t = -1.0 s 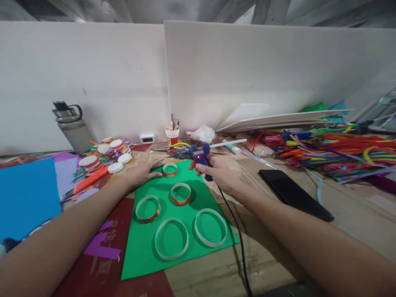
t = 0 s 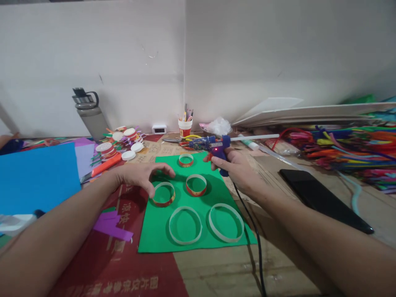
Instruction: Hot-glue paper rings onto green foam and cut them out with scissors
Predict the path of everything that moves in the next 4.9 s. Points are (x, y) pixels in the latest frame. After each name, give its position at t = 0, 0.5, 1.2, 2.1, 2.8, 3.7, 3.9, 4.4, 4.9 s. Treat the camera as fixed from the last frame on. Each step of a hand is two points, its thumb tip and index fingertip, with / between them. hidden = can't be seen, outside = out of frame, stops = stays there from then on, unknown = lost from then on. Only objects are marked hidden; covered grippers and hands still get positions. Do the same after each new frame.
blue hot glue gun: (217, 147) (214, 155) (208, 148) (194, 157) (188, 170) (184, 175) stops
red and gold paper ring: (163, 194) (163, 190) (168, 181) stops
left hand: (156, 201)/(173, 178) (153, 216)/(172, 173) (165, 189)/(176, 171) (164, 189)/(176, 169) (164, 188)/(174, 172) stops
right hand: (210, 156)/(211, 158) (207, 163)/(208, 160) (202, 158)/(205, 161) (191, 167)/(190, 159) (190, 177)/(192, 177) (186, 181)/(185, 179) stops

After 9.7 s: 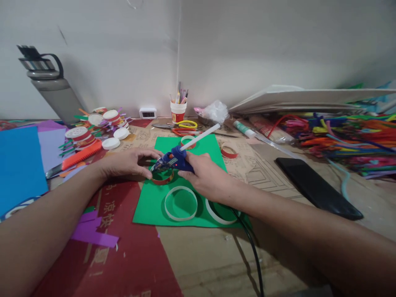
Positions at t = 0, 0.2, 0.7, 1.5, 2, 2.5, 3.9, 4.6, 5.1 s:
blue hot glue gun: (174, 160) (175, 161) (174, 159) (175, 158) (183, 161) (180, 164) (196, 156) (198, 154) (200, 152)
red and gold paper ring: (161, 174) (163, 173) (165, 173) (164, 174) (154, 177) (153, 179) (154, 172) stops
left hand: (153, 177)/(163, 161) (154, 177)/(163, 162) (153, 176)/(162, 162) (152, 176)/(162, 161) (154, 179)/(163, 167) (153, 180)/(164, 166) (153, 153)/(147, 158) (158, 153)/(151, 157) unknown
right hand: (181, 170)/(180, 167) (180, 171)/(181, 168) (180, 168)/(182, 166) (181, 168)/(183, 166) (188, 170)/(189, 171) (188, 173)/(188, 174) (195, 168)/(195, 167) (196, 167)/(195, 163) (197, 165)/(193, 154)

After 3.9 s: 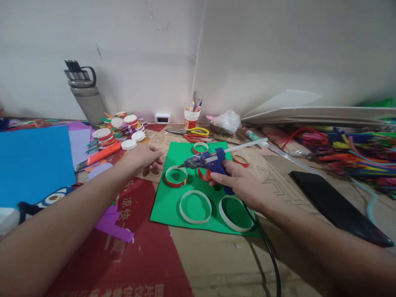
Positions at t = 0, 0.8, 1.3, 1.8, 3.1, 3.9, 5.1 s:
blue hot glue gun: (210, 162) (212, 160) (215, 158) (213, 160) (199, 173) (199, 168) (242, 142)
green foam sheet: (199, 187) (197, 185) hidden hidden (195, 162) hidden (194, 177)
right hand: (209, 173)/(209, 172) (210, 172)/(209, 168) (212, 170)/(208, 160) (213, 172)/(209, 166) (204, 184)/(198, 179) (202, 175)/(196, 171) (234, 148)/(236, 147)

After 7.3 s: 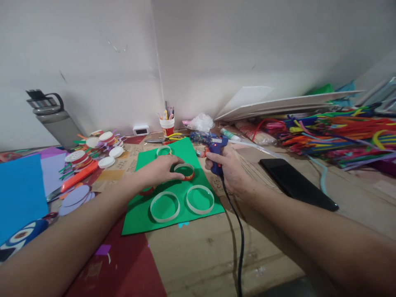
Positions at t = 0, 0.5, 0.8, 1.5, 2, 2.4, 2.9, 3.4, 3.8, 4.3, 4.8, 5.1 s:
blue hot glue gun: (214, 146) (215, 146) (215, 146) (209, 153) (207, 153) (209, 150) (210, 149) (211, 146) (211, 146) (212, 146) (219, 139) (223, 138)
green foam sheet: (170, 186) (170, 186) (170, 186) (165, 183) (160, 187) stops
red and white paper ring: (184, 172) (192, 172) (190, 175) (190, 175) (190, 175) (190, 175) (181, 180) (183, 179) (178, 174) (178, 178) stops
left hand: (187, 177)/(186, 166) (194, 174)/(191, 161) (149, 150)/(147, 153) (142, 164)/(142, 160) (140, 164)/(140, 160) (144, 153)/(144, 154) (186, 191)/(184, 174) (189, 189)/(185, 169) (188, 170)/(175, 171) (171, 184)/(187, 168) (185, 192)/(184, 169) (180, 192)/(190, 169)
right hand: (206, 153)/(211, 149) (207, 152)/(212, 149) (206, 153)/(210, 150) (200, 159)/(204, 155) (197, 162)/(202, 160) (200, 159)/(205, 156) (201, 158)/(205, 155) (202, 157)/(205, 155) (202, 157)/(204, 155) (204, 156)/(207, 154) (209, 150)/(211, 149) (213, 150)/(215, 149)

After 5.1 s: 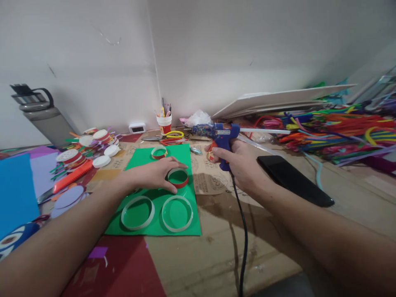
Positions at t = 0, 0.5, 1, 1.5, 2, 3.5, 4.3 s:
blue hot glue gun: (222, 135) (217, 139) (215, 139) (206, 150) (203, 153) (199, 166) (197, 168)
left hand: (178, 191)/(188, 167) (180, 191)/(185, 168) (181, 189)/(183, 170) (182, 189)/(183, 174) (181, 191)/(179, 168) stops
right hand: (212, 148)/(214, 147) (207, 153)/(211, 152) (207, 153)/(210, 151) (206, 160)/(209, 160) (203, 164)/(206, 162) (204, 173)/(203, 173) (207, 174)/(201, 173)

